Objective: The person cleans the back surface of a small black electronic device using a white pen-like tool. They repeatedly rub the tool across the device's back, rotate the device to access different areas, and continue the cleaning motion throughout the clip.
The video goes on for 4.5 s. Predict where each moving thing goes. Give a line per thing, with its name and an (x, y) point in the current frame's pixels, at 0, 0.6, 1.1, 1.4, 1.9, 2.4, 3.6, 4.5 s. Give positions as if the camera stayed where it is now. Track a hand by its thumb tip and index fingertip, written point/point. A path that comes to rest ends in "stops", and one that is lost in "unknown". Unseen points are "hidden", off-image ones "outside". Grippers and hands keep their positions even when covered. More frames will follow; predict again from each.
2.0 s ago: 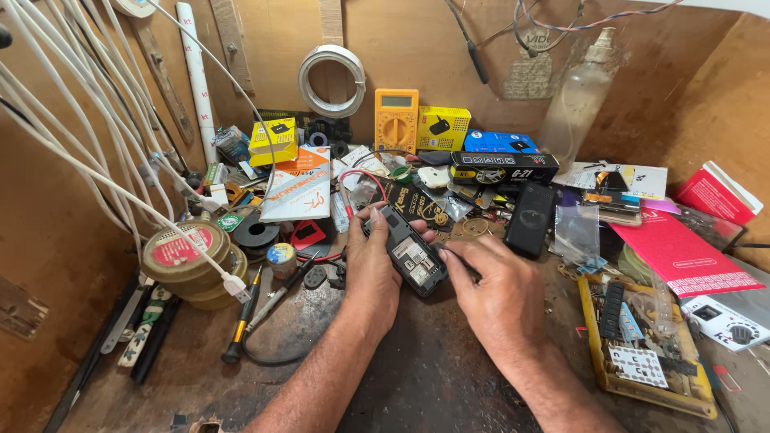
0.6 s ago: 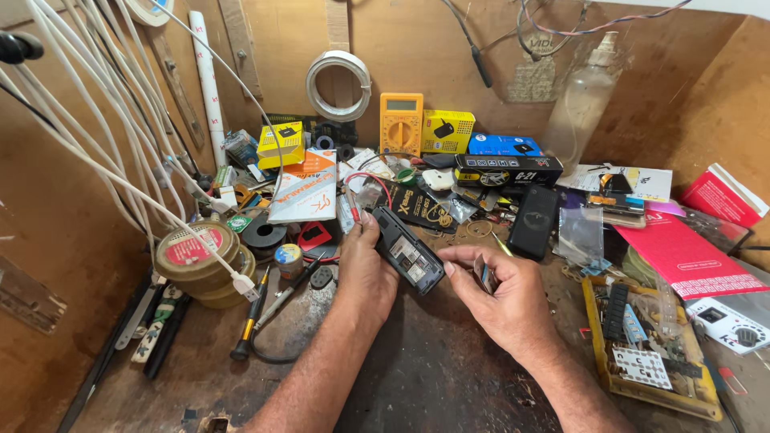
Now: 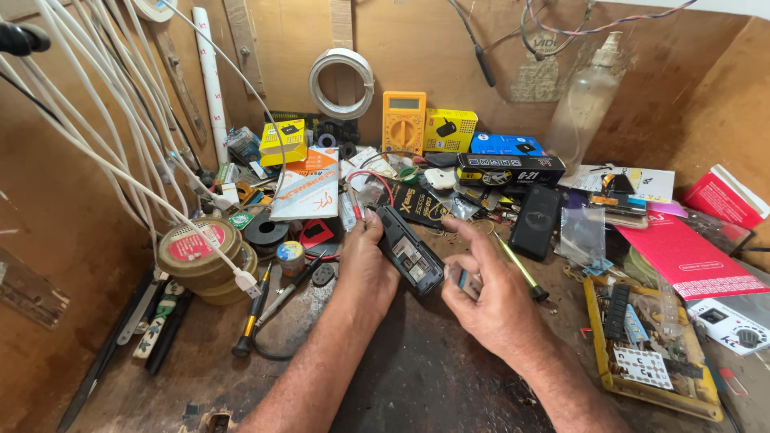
black keypad mobile phone: (410, 250) (415, 245) (416, 245) (420, 245) (418, 247) (413, 243) (408, 234) (413, 228)
left hand: (368, 210)/(391, 204) (426, 224)/(393, 202) (451, 245)/(392, 207) (457, 250)/(388, 206) (454, 259)/(380, 200) (441, 262)/(374, 198) (417, 240)/(399, 195) (427, 246)/(400, 182)
right hand: (446, 280)/(448, 223) (458, 266)/(464, 217) (462, 271)/(474, 210) (462, 268)/(483, 206) (460, 273)/(479, 210) (450, 275)/(470, 210) (441, 268)/(444, 240) (443, 274)/(453, 213)

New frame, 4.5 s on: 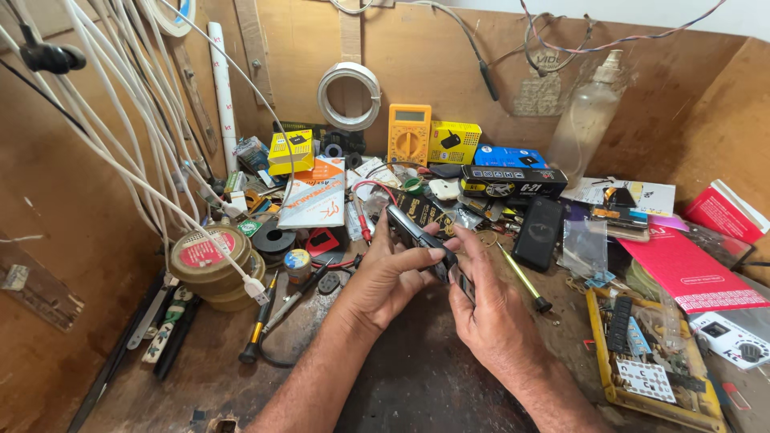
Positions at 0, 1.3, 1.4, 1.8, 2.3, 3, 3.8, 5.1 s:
black keypad mobile phone: (421, 241) (420, 237) (418, 236) (424, 241) (426, 244) (429, 244) (426, 251) (420, 260)
flat metal pry tool with yellow end: (463, 284) (491, 275) (496, 278) (488, 284) (481, 286) (467, 289) hidden (461, 281)
left hand: (435, 258)/(408, 195) (430, 246)/(411, 199) (420, 237)/(415, 207) (412, 229)/(431, 229) (415, 230)/(424, 227) (424, 233)/(429, 229) (417, 223)/(432, 226) (402, 216)/(407, 211)
right hand: (450, 287)/(461, 226) (461, 265)/(458, 256) (465, 264)/(463, 252) (455, 270)/(461, 251) (453, 271)/(457, 243) (452, 286)/(456, 231) (498, 245)/(469, 252) (450, 275)/(444, 267)

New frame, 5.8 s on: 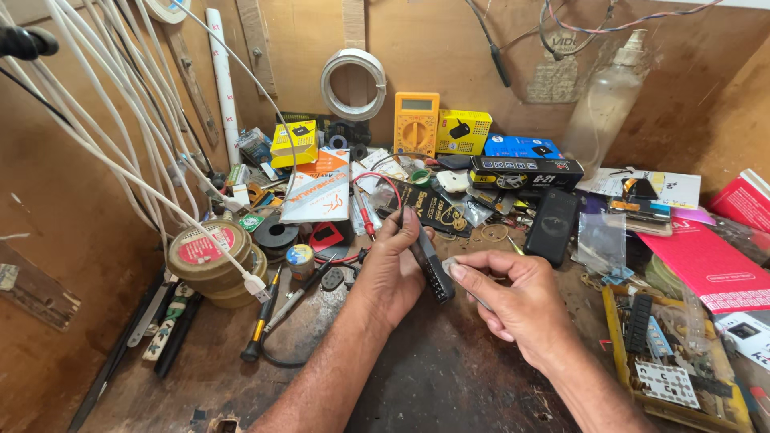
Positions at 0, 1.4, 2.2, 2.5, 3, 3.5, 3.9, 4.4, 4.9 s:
black keypad mobile phone: (427, 259) (427, 260) (427, 256) (424, 254) (424, 255) (426, 246) (426, 245) (428, 243) (411, 239)
flat metal pry tool with yellow end: (472, 286) (463, 289) (474, 290) hidden hidden hidden (462, 266) (470, 268) (504, 281)
left hand: (410, 211)/(413, 211) (411, 213)/(414, 214) (413, 210)/(409, 204) (413, 209)/(407, 203) (420, 209)/(407, 202) (445, 251)/(386, 200) (445, 255)/(383, 195) (449, 251)/(397, 194) (409, 224)/(416, 190)
right hand: (459, 274)/(451, 267) (459, 279)/(451, 281) (456, 283)/(457, 265) (451, 285)/(450, 265) (453, 288)/(449, 259) (458, 279)/(453, 255) (461, 266)/(463, 252) (461, 270)/(458, 260) (497, 252)/(491, 244)

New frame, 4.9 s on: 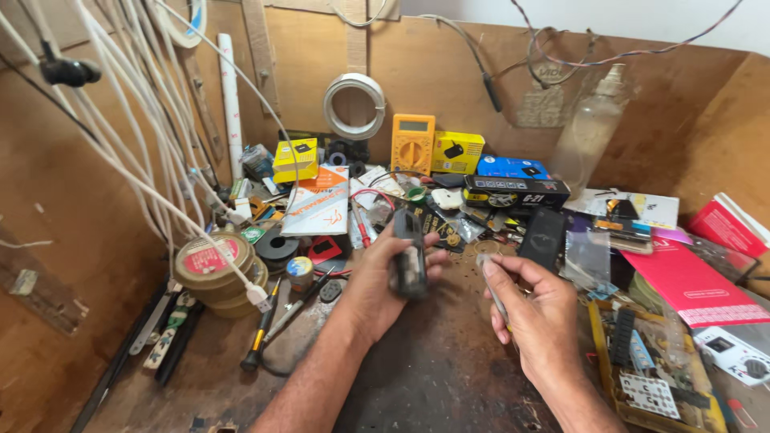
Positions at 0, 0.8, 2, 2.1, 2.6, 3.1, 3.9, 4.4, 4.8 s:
black keypad mobile phone: (408, 255) (445, 288) (451, 296) (451, 297) (449, 296) (444, 293) (447, 293) stops
flat metal pry tool with yellow end: (497, 297) (503, 251) (508, 273) (514, 278) (516, 281) (488, 259) (490, 263) (486, 256) (512, 270)
left hand: (407, 240)/(414, 208) (438, 239)/(471, 260) (449, 250)/(473, 272) (449, 251)/(471, 277) (447, 248)/(472, 278) (439, 244)/(466, 274) (443, 245)/(466, 279) (441, 249)/(464, 275) (444, 251)/(468, 280)
right hand: (490, 269)/(484, 262) (486, 250)/(486, 236) (491, 258)/(486, 255) (490, 260)/(485, 258) (497, 262)/(491, 259) (484, 251)/(482, 243) (482, 257)/(480, 246) (482, 257)/(480, 246) (488, 253)/(485, 254)

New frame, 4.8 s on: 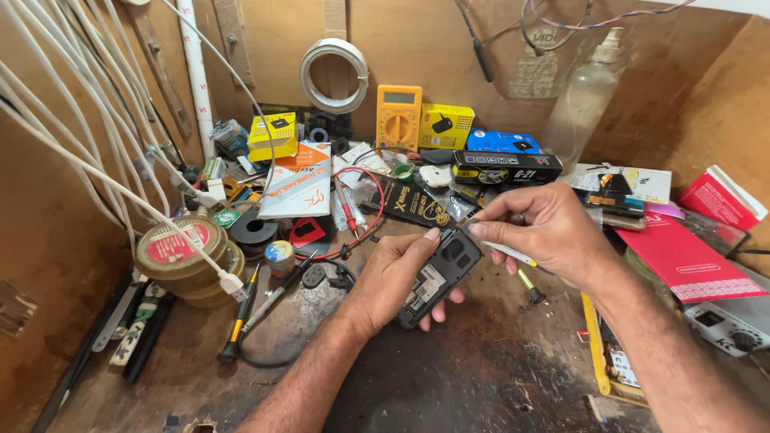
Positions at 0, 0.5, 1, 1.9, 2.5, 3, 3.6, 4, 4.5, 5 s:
black keypad mobile phone: (438, 278) (442, 280) (422, 260) (422, 253) (428, 239) (435, 247) (435, 248) (436, 250) (438, 253) (426, 232)
flat metal pry tool with yellow end: (503, 248) (510, 247) (499, 242) (478, 248) (485, 234) (481, 241) (476, 250) (477, 248) (484, 261) (497, 245)
left hand: (431, 230)/(456, 260) (442, 236)/(459, 270) (408, 211)/(440, 231) (416, 225)/(431, 212) (447, 254)/(416, 215) (451, 267)/(429, 228) (451, 266)/(429, 225) (450, 267)/(429, 225) (454, 275)/(434, 223) (452, 246)/(431, 203)
right hand: (477, 231)/(474, 232) (486, 236)/(478, 235) (495, 216)/(490, 212) (474, 231)/(471, 218) (473, 230)/(475, 217) (463, 236)/(464, 225) (462, 238)/(465, 225) (461, 237)/(462, 225) (467, 239)/(462, 235) (492, 219)/(485, 217)

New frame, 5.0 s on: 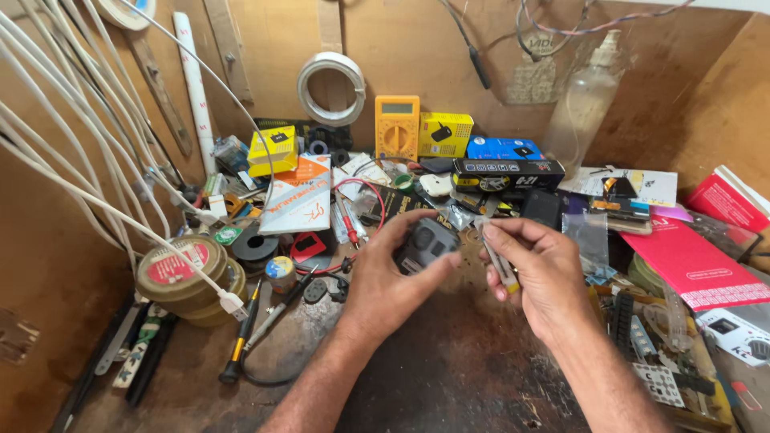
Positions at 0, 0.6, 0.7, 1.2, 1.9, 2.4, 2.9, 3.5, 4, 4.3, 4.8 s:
black keypad mobile phone: (425, 248) (432, 285) (432, 284) (431, 286) (429, 286) (427, 288) (416, 269) (404, 264) (410, 267) (415, 262) (409, 258)
flat metal pry tool with yellow end: (498, 259) (476, 257) (476, 251) (472, 251) (467, 255) (493, 270) (480, 258) (497, 270) (495, 265) (489, 274) (555, 325)
left hand: (452, 262)/(430, 218) (441, 262)/(428, 229) (441, 263)/(435, 235) (442, 263)/(439, 233) (439, 262)/(436, 234) (440, 264)/(444, 236) (416, 235)/(424, 211) (417, 243)/(424, 234) (398, 229)/(427, 236) (400, 230)/(406, 227) (416, 232)/(388, 217)
right hand: (492, 232)/(485, 230) (469, 244)/(470, 235) (468, 245)/(469, 233) (468, 246)/(468, 234) (461, 246)/(461, 235) (475, 245)/(470, 243) (479, 254)/(477, 251) (479, 266)/(487, 262) (480, 265)/(488, 259) (482, 267)/(495, 255) (446, 294)/(455, 244)

